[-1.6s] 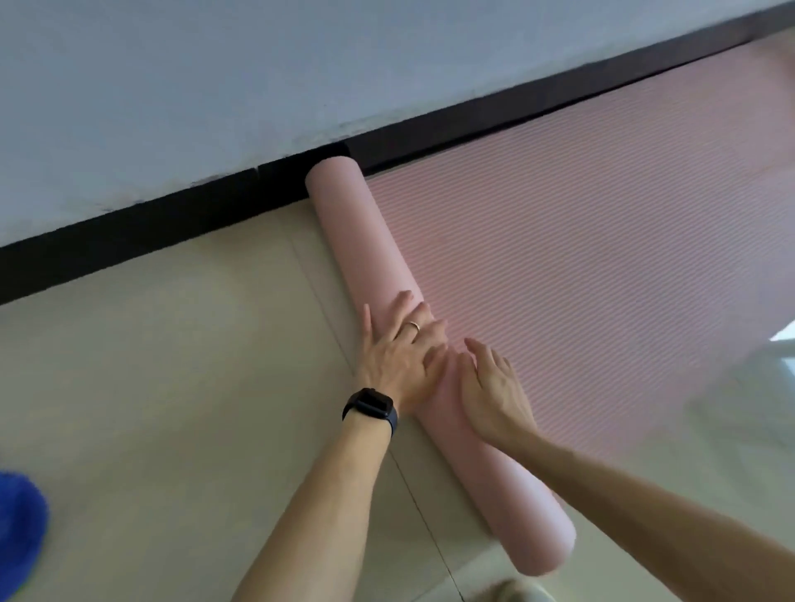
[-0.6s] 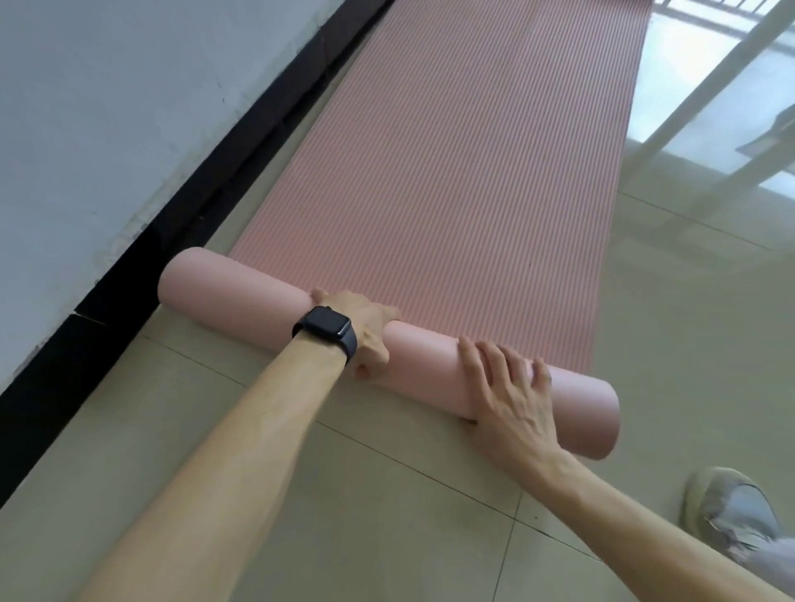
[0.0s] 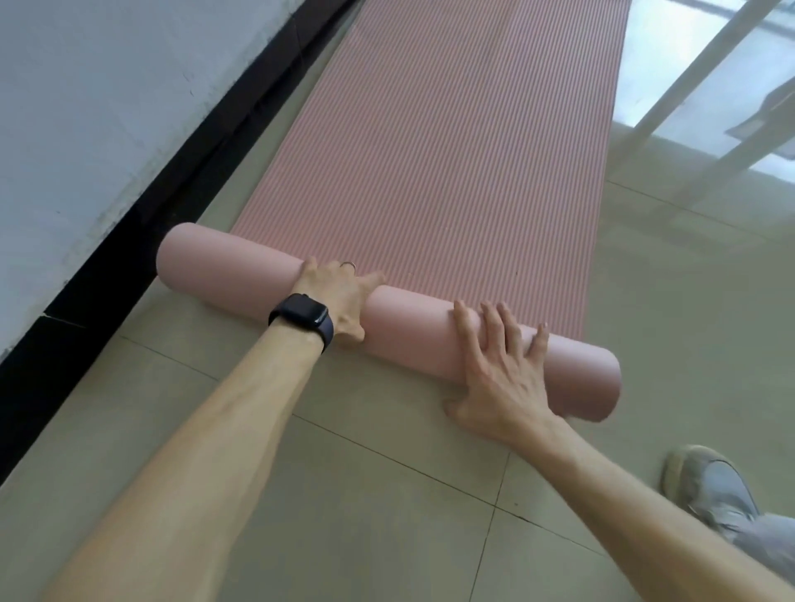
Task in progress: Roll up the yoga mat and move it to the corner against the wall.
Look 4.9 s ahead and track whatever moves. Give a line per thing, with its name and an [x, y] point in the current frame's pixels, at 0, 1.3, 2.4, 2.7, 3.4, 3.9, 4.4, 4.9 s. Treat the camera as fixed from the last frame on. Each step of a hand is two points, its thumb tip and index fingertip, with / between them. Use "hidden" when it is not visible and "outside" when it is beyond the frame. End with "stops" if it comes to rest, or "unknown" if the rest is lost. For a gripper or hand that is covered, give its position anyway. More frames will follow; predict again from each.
pink yoga mat: [416, 261] [469, 326] [494, 304] [491, 306] [490, 319] [493, 302] [499, 342] [485, 357]
left hand: [349, 336]/[374, 284] [411, 445]/[460, 351] [449, 398]/[463, 318] [471, 402]/[482, 314] [463, 413]/[470, 315] [431, 380]/[468, 295] [483, 440]/[473, 328] [487, 423]/[467, 356]
right hand: [451, 405]/[460, 308] [550, 425]/[507, 360] [537, 439]/[526, 341] [539, 396]/[513, 315] [556, 405]/[517, 328] [544, 418]/[530, 317] [556, 407]/[497, 327] [543, 431]/[519, 336]

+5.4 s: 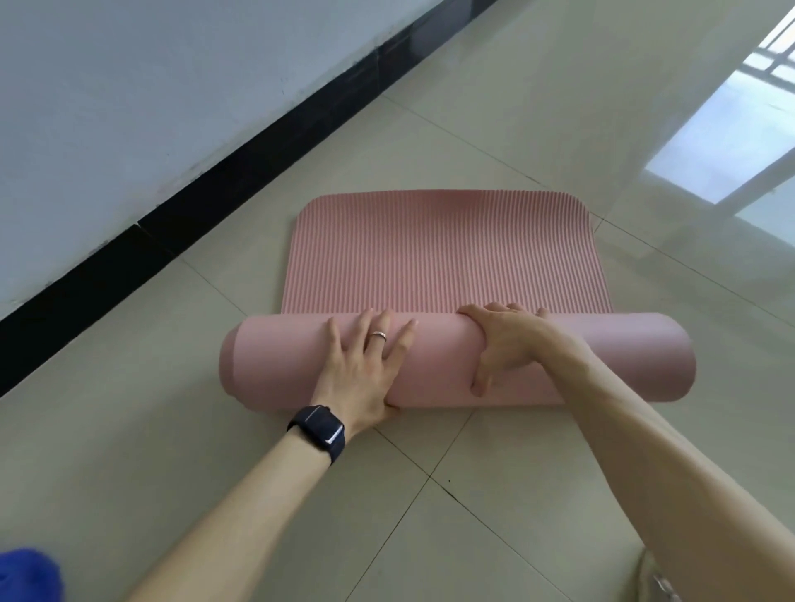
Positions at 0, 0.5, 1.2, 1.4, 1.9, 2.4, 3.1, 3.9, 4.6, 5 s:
pink yoga mat: [453, 341] [435, 371] [418, 316] [415, 306] [420, 334] [383, 311] outside outside hidden hidden
left hand: [395, 411]/[407, 318] [403, 406]/[404, 368] [360, 295]/[348, 297] [341, 271]/[337, 289] [354, 338]/[341, 320] [227, 231]/[126, 269] unknown
right hand: [473, 389]/[456, 306] [462, 425]/[431, 327] [395, 259]/[396, 248] [384, 256]/[393, 248] [412, 381]/[415, 293] [365, 335]/[391, 240] unknown

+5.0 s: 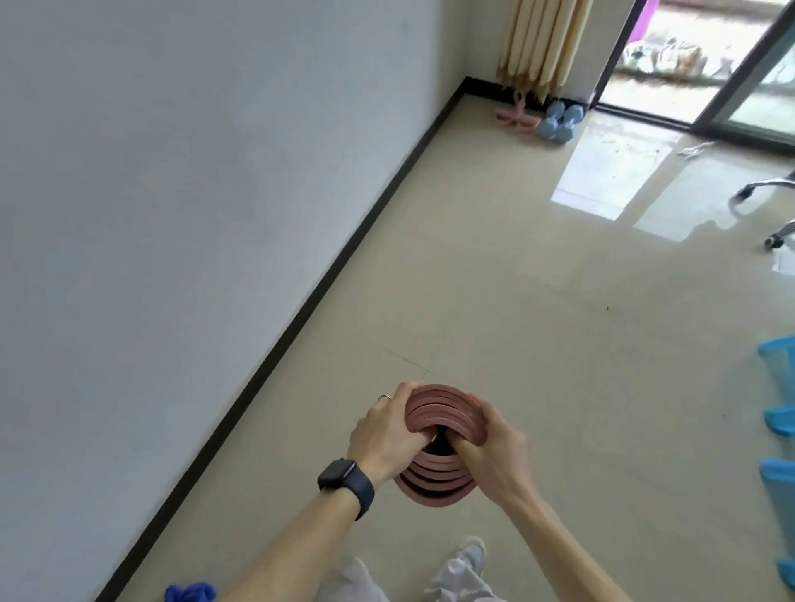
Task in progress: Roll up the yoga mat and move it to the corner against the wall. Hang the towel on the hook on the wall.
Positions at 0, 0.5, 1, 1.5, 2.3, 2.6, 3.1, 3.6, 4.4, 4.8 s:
pink yoga mat: [437, 444] [486, 194] [524, 68] outside outside outside outside outside outside outside
left hand: [434, 426]/[427, 383] [477, 177]/[473, 150] [523, 47]/[518, 36] outside outside outside outside outside outside outside
right hand: [453, 434]/[463, 395] [502, 188]/[514, 164] [543, 46]/[550, 51] outside outside outside outside outside outside outside

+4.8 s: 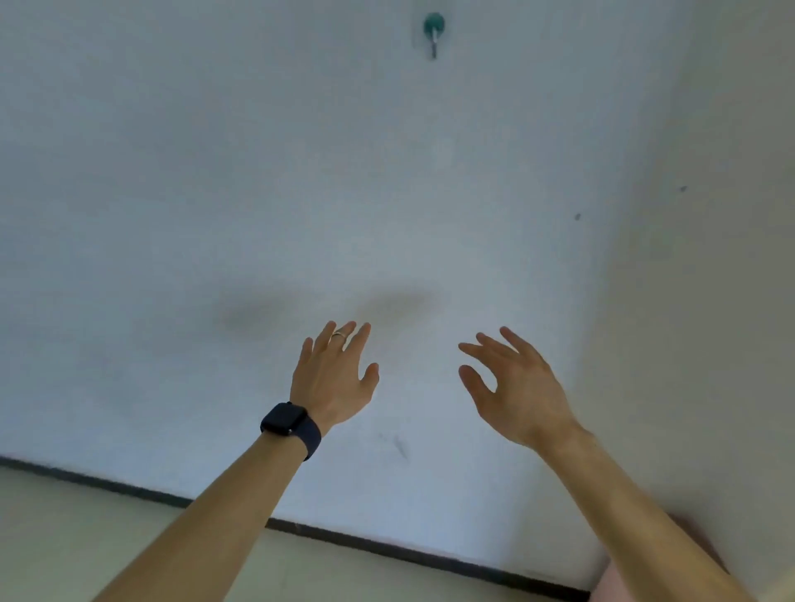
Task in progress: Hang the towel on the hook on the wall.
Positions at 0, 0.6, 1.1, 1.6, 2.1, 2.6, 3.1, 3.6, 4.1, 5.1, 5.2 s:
left hand: [375, 360]/[364, 319] outside outside outside outside outside outside outside outside outside outside
right hand: [465, 369]/[462, 344] outside outside outside outside outside outside outside outside outside outside

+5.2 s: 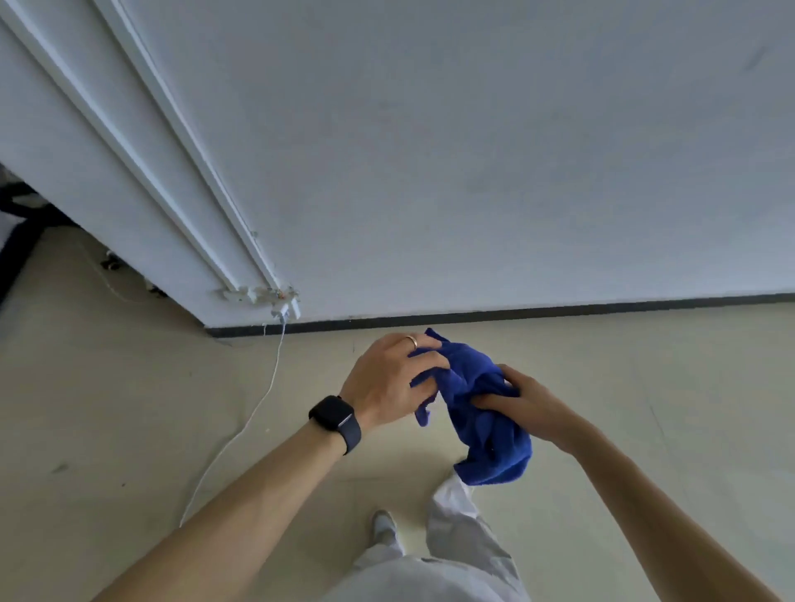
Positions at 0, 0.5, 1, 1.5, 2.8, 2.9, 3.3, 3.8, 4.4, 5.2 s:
blue towel: [478, 403] [717, 419] outside outside outside outside outside outside outside outside
left hand: [436, 379]/[444, 364] outside outside outside outside outside outside outside outside outside
right hand: [474, 399]/[472, 380] outside outside outside outside outside outside outside outside outside

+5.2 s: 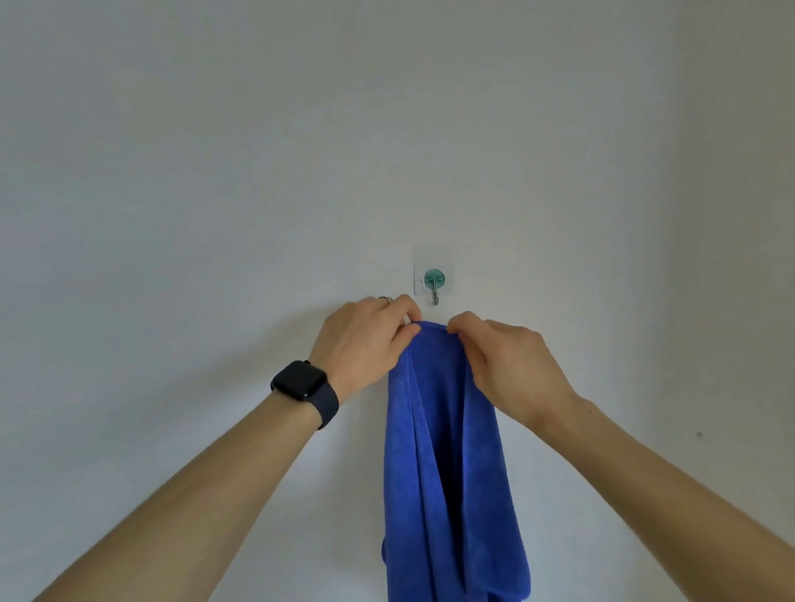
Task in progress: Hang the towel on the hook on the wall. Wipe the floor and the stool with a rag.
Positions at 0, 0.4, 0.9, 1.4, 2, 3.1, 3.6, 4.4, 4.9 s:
blue towel: [450, 472] [445, 417] [428, 474] [431, 451] hidden hidden hidden hidden hidden
left hand: [415, 320]/[414, 314] [414, 292]/[417, 295] [418, 431]/[419, 381] outside unknown
right hand: [472, 338]/[452, 327] [461, 298]/[450, 292] [441, 439]/[440, 392] outside unknown

